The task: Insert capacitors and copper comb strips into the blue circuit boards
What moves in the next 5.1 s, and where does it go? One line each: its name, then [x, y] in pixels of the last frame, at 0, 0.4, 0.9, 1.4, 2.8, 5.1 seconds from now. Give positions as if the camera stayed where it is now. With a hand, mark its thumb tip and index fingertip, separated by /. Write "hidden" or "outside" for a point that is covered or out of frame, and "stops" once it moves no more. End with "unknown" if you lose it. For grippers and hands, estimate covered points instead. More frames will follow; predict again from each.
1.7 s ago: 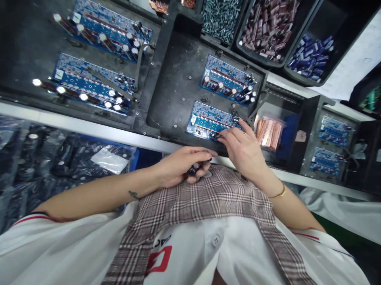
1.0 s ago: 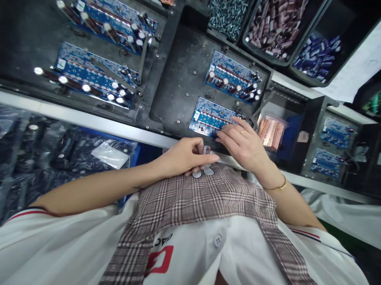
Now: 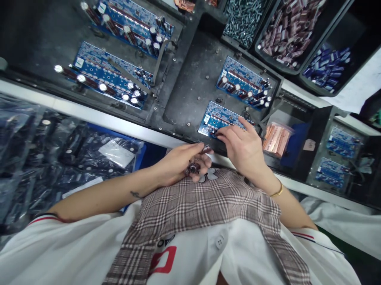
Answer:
black tray with blue circuit boards: [219, 89] [219, 89] [219, 89] [219, 89] [248, 124] outside
handful of brown capacitors: [194, 167] [192, 168] [190, 161] [262, 64] hidden hidden
left hand: [205, 146]/[212, 154] [207, 144]/[209, 157] [205, 148]/[209, 157] [294, 55]/[278, 70] [199, 123]/[191, 97] unknown
right hand: [222, 136]/[217, 133] [210, 147]/[207, 140] [208, 133]/[200, 128] [207, 130]/[204, 131] [287, 125]/[289, 113] [302, 154]/[305, 152]

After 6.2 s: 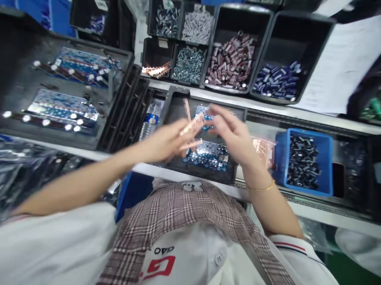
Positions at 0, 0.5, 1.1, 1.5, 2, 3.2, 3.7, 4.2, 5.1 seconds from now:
bunch of copper comb strips: [190, 127] [186, 129] [161, 117] [158, 110] [162, 115] [158, 123] [159, 55] hidden hidden
copper comb strip: hidden [218, 124] [193, 111] hidden hidden hidden hidden hidden hidden
copper comb strip: hidden hidden hidden [175, 117] [190, 119] hidden hidden hidden hidden
copper comb strip: hidden hidden hidden hidden hidden hidden [192, 125] [183, 151] hidden
left hand: [194, 128]/[197, 123] [185, 137]/[184, 142] [164, 124]/[163, 130] [166, 118]/[167, 118] [165, 124]/[161, 128] [158, 132]/[160, 136] [166, 67]/[166, 64] [192, 55]/[195, 53] [279, 89]/[287, 83]
right hand: [215, 120]/[209, 109] [225, 108]/[218, 109] [192, 110]/[190, 113] [183, 104]/[180, 110] [190, 117]/[188, 120] [199, 150]/[189, 148] [196, 130]/[191, 133] [190, 156]/[186, 151] [194, 159]/[192, 158]

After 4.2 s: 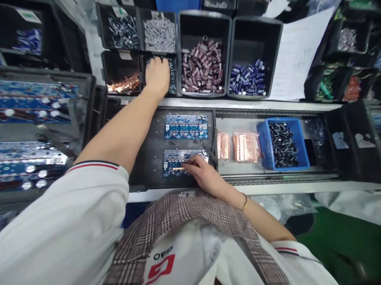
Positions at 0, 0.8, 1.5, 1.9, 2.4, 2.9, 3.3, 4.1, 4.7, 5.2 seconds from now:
handful of blue capacitors: hidden [252, 80] [204, 133] [162, 181] [185, 175] [187, 157] [189, 149] [190, 154] stops
left hand: [164, 68]/[166, 65] [252, 88]/[257, 82] unknown
right hand: [188, 171]/[182, 166] [192, 172]/[190, 170] [189, 173]/[182, 170] [192, 168]/[182, 162] [203, 139]/[198, 135] [203, 128]/[200, 126] [204, 127]/[199, 126] [200, 136]/[199, 134] [201, 134]/[201, 135] [208, 133]/[203, 132]

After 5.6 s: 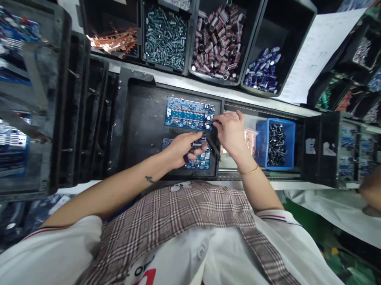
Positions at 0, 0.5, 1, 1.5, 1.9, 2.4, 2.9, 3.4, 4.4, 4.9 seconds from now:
handful of blue capacitors: [194, 148] [194, 149] [196, 154] [179, 166] [181, 159] [190, 184] [184, 193] [187, 189] [188, 196] [193, 188]
left hand: [203, 135]/[204, 139] [200, 132]/[204, 139] [206, 143]/[211, 144] [189, 152]/[196, 154] [190, 149]/[196, 149] [202, 172]/[207, 174] [198, 181]/[203, 185] [195, 175]/[203, 184] [203, 184]/[203, 186] [201, 173]/[203, 188]
right hand: [217, 121]/[211, 121] [214, 122]/[210, 120] [219, 130]/[215, 126] [220, 131]/[215, 127] [233, 109]/[227, 110] [247, 85]/[251, 72] [210, 165]/[204, 162] [204, 162]/[205, 157] [206, 172]/[202, 165] [206, 181]/[201, 169]

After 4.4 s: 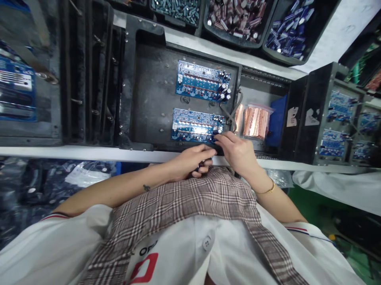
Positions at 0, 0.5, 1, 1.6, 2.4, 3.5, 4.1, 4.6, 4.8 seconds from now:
handful of blue capacitors: [201, 164] [205, 157] [207, 159] [209, 148] hidden hidden hidden hidden hidden
blue capacitor: hidden hidden hidden hidden [259, 123] [226, 141] hidden hidden hidden
handful of brown capacitors: hidden hidden hidden hidden hidden [227, 29] [189, 139] [183, 127] [183, 122]
brown capacitor: hidden hidden hidden hidden hidden hidden [203, 116] [208, 90] [205, 88]
left hand: [217, 152]/[216, 155] [214, 143]/[217, 157] [218, 150]/[217, 154] [212, 143]/[219, 150] [259, 61]/[257, 53] [231, 27]/[243, 36] [200, 118]/[203, 129] [190, 109]/[197, 115] [188, 106]/[196, 107]
right hand: [218, 143]/[214, 138] [219, 150]/[214, 139] [227, 138]/[222, 136] [230, 138]/[224, 137] [250, 133]/[253, 124] [228, 144]/[226, 142] [211, 113]/[203, 108] [208, 89]/[205, 89] [205, 90]/[206, 91]

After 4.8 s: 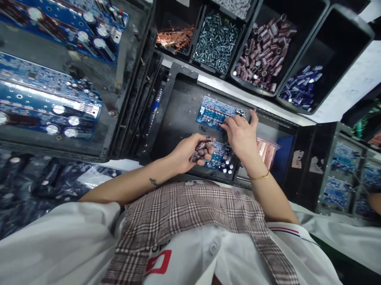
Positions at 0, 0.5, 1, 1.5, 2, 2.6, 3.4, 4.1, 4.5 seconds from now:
handful of brown capacitors: [201, 151] [201, 146] [201, 145] [200, 145] [200, 145] [193, 144] [192, 145] [187, 142] [188, 181]
left hand: [208, 139]/[215, 141] [205, 131]/[213, 139] [207, 131]/[211, 140] [207, 133]/[212, 140] [205, 134]/[212, 134] [203, 132]/[205, 133] [195, 130]/[204, 133] [195, 129]/[199, 132] [206, 174]/[210, 171]
right hand: [224, 126]/[223, 125] [222, 126]/[222, 128] [224, 126]/[224, 125] [222, 127]/[221, 126] [217, 123]/[212, 121] [215, 123]/[211, 121] [205, 119]/[202, 119] [200, 120]/[197, 120] [216, 165]/[213, 162]

